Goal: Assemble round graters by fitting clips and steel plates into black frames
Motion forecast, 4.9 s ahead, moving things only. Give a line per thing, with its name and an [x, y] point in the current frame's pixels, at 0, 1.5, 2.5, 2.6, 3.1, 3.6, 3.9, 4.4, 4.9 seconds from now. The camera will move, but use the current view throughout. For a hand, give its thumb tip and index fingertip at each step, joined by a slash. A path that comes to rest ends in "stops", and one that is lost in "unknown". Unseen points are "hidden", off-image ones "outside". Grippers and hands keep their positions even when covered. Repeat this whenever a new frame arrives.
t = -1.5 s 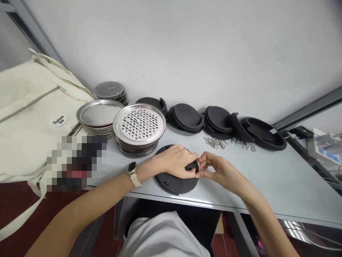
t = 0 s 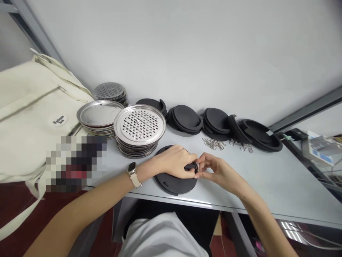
right hand: [195, 174]/[199, 166] [198, 168]/[194, 160] [202, 168]/[197, 161] [202, 168]/[197, 161] [202, 167]/[196, 162] [201, 175]/[197, 166] [201, 179]/[197, 168] [200, 180]/[197, 167] [200, 182]/[198, 170]

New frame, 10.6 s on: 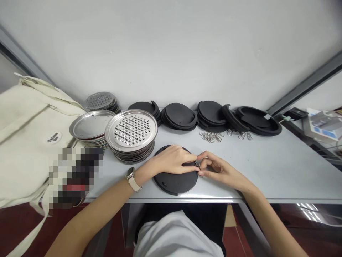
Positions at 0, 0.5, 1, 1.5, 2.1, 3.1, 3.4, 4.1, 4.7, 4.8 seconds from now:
left hand: [198, 171]/[186, 166] [198, 170]/[186, 165] [197, 170]/[187, 166] [198, 170]/[186, 166] [197, 170]/[187, 166] [197, 170]/[188, 166] [197, 170]/[188, 166] [198, 170]/[190, 165] [197, 170]/[195, 168] [197, 169]/[195, 168]

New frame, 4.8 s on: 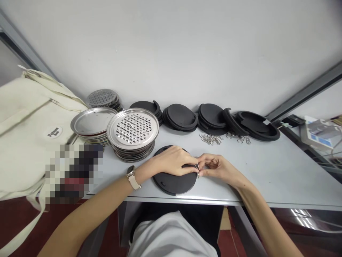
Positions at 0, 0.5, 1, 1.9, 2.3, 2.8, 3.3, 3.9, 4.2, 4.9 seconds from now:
right hand: [198, 175]/[197, 168] [200, 174]/[196, 166] [202, 175]/[198, 168] [201, 177]/[203, 170] [202, 175]/[204, 169] [200, 172]/[198, 166] [200, 174]/[201, 168] [201, 176]/[202, 169] [199, 168]/[201, 169] [201, 172]/[200, 170]

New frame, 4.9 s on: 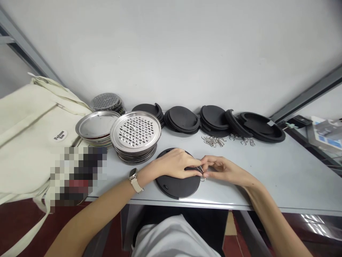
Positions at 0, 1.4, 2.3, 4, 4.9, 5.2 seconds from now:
left hand: [199, 174]/[195, 170] [193, 174]/[189, 172] [184, 246]/[185, 247] [170, 207]/[173, 203] [171, 208]/[177, 203] [170, 209]/[174, 207]
right hand: [203, 175]/[203, 173] [203, 179]/[202, 173] [205, 178]/[196, 167] stops

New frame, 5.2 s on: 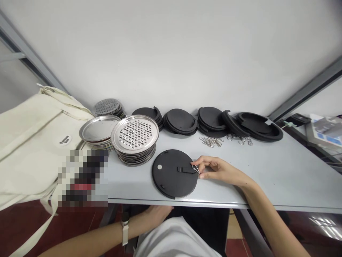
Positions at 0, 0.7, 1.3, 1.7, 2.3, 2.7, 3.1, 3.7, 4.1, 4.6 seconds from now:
left hand: [171, 210]/[175, 208] [160, 223]/[170, 221] [187, 175]/[188, 166] [189, 172]/[187, 167] [189, 171]/[185, 168] [188, 172]/[184, 168] [188, 171]/[185, 168] [189, 172]/[185, 168] [191, 173]/[185, 168] [190, 174]/[195, 168]

